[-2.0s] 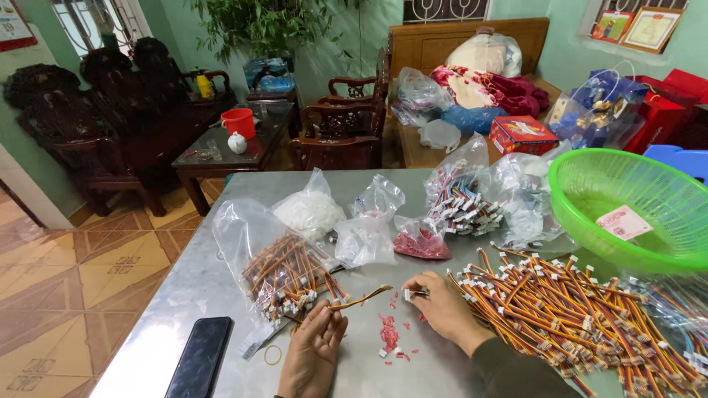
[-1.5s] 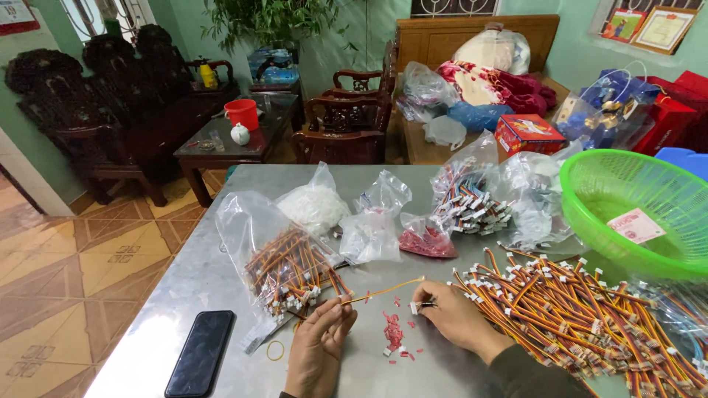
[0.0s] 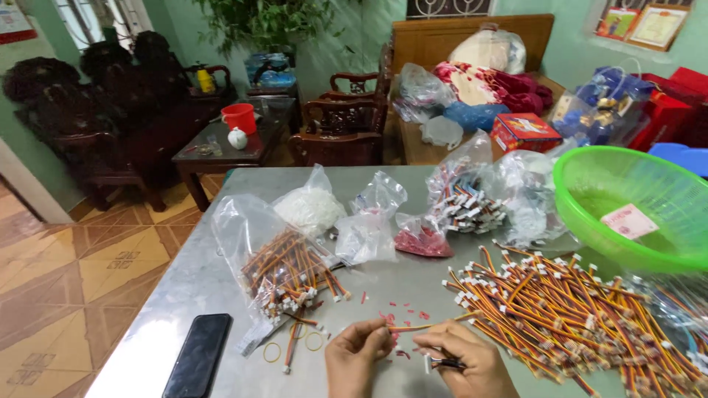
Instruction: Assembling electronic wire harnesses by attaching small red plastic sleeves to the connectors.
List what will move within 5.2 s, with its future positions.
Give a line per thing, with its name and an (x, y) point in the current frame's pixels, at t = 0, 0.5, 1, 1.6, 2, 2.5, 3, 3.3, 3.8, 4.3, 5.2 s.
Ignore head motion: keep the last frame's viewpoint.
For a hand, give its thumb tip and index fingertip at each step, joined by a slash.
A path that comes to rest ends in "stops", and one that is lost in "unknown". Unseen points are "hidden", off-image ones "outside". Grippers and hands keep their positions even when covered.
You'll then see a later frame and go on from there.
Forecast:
small black tool with white connector tip: (441, 362) (436, 363) (436, 359) (424, 348) (454, 328) (431, 303) (405, 313) (430, 322) (461, 357) (460, 360) (467, 358)
orange wire harness: (429, 325) (444, 336) (436, 335) (450, 330) (461, 314) hidden hidden hidden hidden hidden hidden
orange wire harness: hidden hidden hidden hidden hidden hidden (341, 291) (345, 288) (364, 296) stops
left hand: (383, 330)/(385, 324) (407, 345)/(409, 339) (408, 345)/(414, 340) (415, 348)/(414, 344) (394, 332)/(401, 329) (338, 307)/(334, 315) (349, 326)/(351, 323) (354, 318)/(361, 304) (360, 318)/(340, 318) (330, 318)/(324, 323) (324, 287)/(328, 274)
right hand: (432, 352)/(414, 341) (442, 357)/(420, 346) (411, 354)/(409, 344) (426, 351)/(440, 359) (446, 336)/(443, 333) (435, 309)/(423, 305) (426, 313)/(412, 310) (443, 320)/(424, 303) (466, 355)/(450, 354) (459, 362)/(445, 352) (468, 359)/(450, 342)

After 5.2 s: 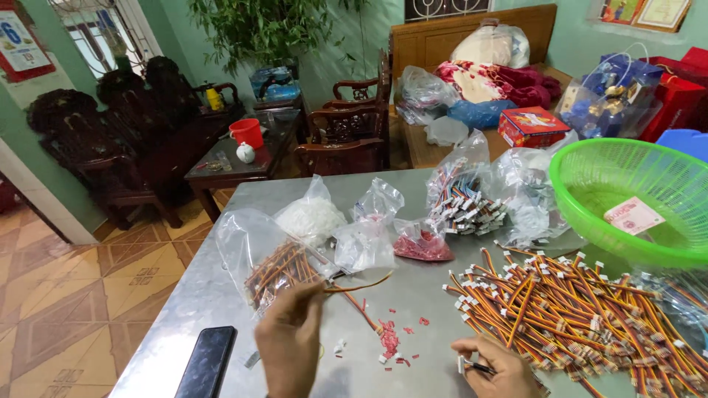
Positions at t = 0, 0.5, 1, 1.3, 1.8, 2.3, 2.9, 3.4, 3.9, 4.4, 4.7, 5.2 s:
small black tool with white connector tip: (471, 365) (457, 377) (460, 372) (451, 358) (437, 353) (481, 330) (433, 328) (425, 341) (470, 353) (450, 374) (447, 372) (445, 370)
orange wire harness: (358, 287) (463, 358) (466, 361) (463, 351) (475, 347) (464, 324) hidden hidden hidden hidden hidden hidden
orange wire harness: (303, 334) (303, 334) (303, 334) (303, 334) (303, 334) hidden hidden (309, 299) (429, 319) (446, 351) stops
left hand: (320, 299)/(323, 286) (422, 354)/(422, 345) (427, 359)/(431, 353) (420, 353)/(419, 346) (428, 355)/(428, 351) (323, 351)/(332, 325) (321, 328)/(325, 318) (315, 308)/(317, 305) (387, 339)/(393, 329) (411, 351)/(414, 344) (422, 358)/(420, 350) (420, 359)/(418, 351)
right hand: (473, 366)/(453, 349) (451, 360)/(436, 351) (433, 366)/(437, 362) (437, 379)/(433, 356) (438, 356)/(451, 366) (471, 336)/(482, 338) (427, 333)/(418, 335) (430, 339)/(426, 337) (469, 345)/(451, 339) (441, 357)/(430, 350) (458, 372)/(426, 357) (432, 365)/(417, 353)

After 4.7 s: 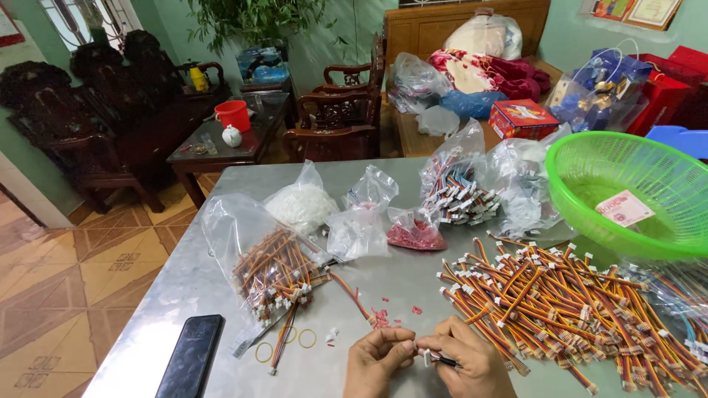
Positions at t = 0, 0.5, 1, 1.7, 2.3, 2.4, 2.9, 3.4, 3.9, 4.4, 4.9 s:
small black tool with white connector tip: (438, 358) (437, 356) (424, 347) (471, 303) (413, 346) (411, 349) (423, 335) (436, 343) (430, 348) (434, 348) (425, 339)
orange wire harness: (442, 343) (442, 340) (450, 323) (469, 298) hidden hidden hidden hidden hidden hidden hidden
orange wire harness: (282, 342) (282, 342) (282, 342) (279, 339) (308, 322) (306, 315) (292, 289) (392, 294) (442, 324) (437, 334) (452, 328)
left hand: (412, 344)/(410, 336) (410, 345)/(409, 337) (415, 349)/(412, 342) (290, 363)/(262, 360) (278, 335)/(277, 340) (286, 322)/(283, 322) (290, 288)/(291, 283) (356, 314)/(356, 301) (396, 333)/(398, 324) (404, 337)/(407, 329) (404, 338)/(405, 331)
right hand: (449, 357)/(417, 343) (424, 351)/(410, 340) (424, 349)/(440, 356) (462, 308)/(476, 311) (416, 351)/(408, 342) (411, 345)/(413, 347) (432, 340)/(407, 323) (434, 332)/(415, 322) (426, 338)/(413, 327) (415, 343)/(410, 332) (423, 337)/(440, 347)

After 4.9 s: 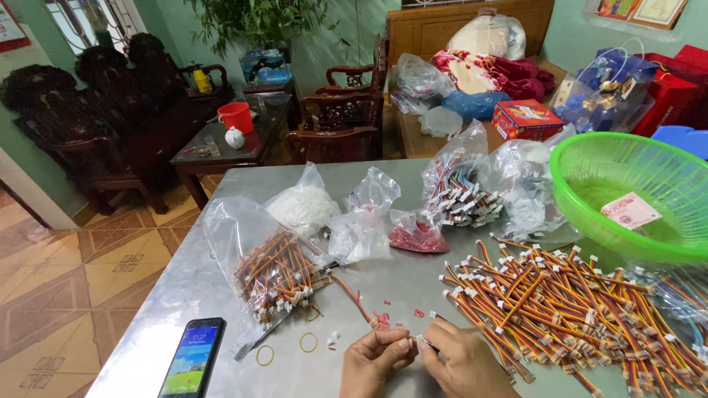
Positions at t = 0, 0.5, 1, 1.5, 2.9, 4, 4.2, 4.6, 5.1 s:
small black tool with white connector tip: (427, 344) (433, 339) (464, 332) (449, 339) (369, 348) (448, 351) (450, 351) (456, 339) (441, 357)
orange wire harness: (454, 334) (423, 329) (440, 326) hidden hidden hidden hidden hidden hidden
orange wire harness: (352, 297) (352, 297) (352, 297) (343, 296) (318, 303) (401, 301) (396, 292) (396, 297) (399, 299)
left hand: (405, 343)/(406, 336) (393, 330)/(390, 325) (398, 331)/(395, 324) (351, 316)/(345, 326) (273, 311)/(270, 297) (355, 314)/(353, 306) stops
right hand: (424, 342)/(442, 353) (421, 339)/(426, 325) (448, 339)/(463, 332) (437, 349)/(440, 337) (374, 358)/(355, 348) (444, 350)/(442, 348) (435, 358)/(437, 355) (454, 343)/(436, 333) (445, 353)/(444, 354)

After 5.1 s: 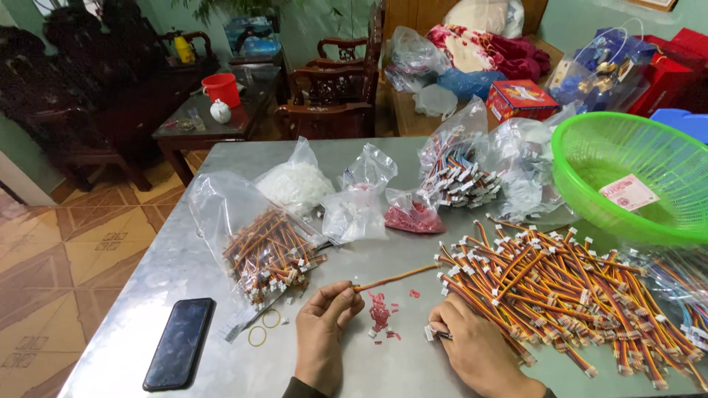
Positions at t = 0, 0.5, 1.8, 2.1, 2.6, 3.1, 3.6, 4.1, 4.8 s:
small black tool with white connector tip: (438, 334) (449, 326) (424, 324) (418, 321) (438, 318) (467, 302) (438, 329) (463, 313) (476, 309)
orange wire harness: (398, 276) (425, 305) (451, 315) (457, 313) (426, 315) hidden hidden hidden hidden
bunch of orange wires in clear bag: (268, 254) (268, 254) (268, 254) (268, 254) (268, 254) (268, 254) (283, 248) (281, 249) (288, 255)
left hand: (349, 292)/(350, 287) (384, 310)/(384, 301) (406, 324)/(405, 318) (411, 326)/(408, 322) (391, 311)/(394, 308) (277, 291)/(291, 263) (326, 288)/(315, 262) (334, 292)/(331, 252) (326, 262)/(331, 255)
right hand: (442, 330)/(442, 331) (449, 329)/(422, 305) (423, 323)/(439, 331) (421, 327)/(434, 334) (428, 325)/(438, 318) (452, 306)/(460, 293) (424, 331)/(442, 326) (444, 317)/(466, 311) (456, 311)/(482, 313)

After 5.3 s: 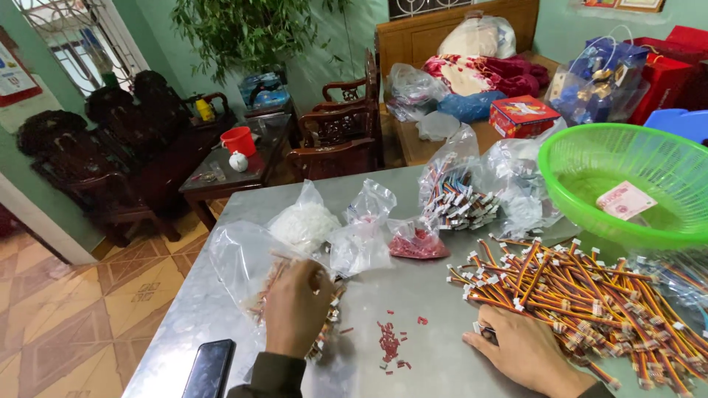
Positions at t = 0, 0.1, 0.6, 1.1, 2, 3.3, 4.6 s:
small black tool with white connector tip: (485, 332) (483, 331) (419, 321) (429, 318) (453, 363) (423, 354) (425, 355)
orange wire harness: (290, 259) (290, 264) (290, 303) (374, 294) (412, 304) (440, 333) (434, 339)
left hand: (319, 283)/(319, 284) (305, 282)/(309, 280) (298, 311)/(295, 301) (341, 320)/(340, 309) (371, 328)/(369, 321) (403, 346)/(402, 338) (401, 345)/(403, 339)
right hand: (465, 336)/(492, 336) (464, 337)/(490, 336) (420, 326)/(414, 322) (420, 325)/(415, 328) (453, 356)/(449, 348) (420, 350)/(400, 342) (409, 352)/(398, 340)

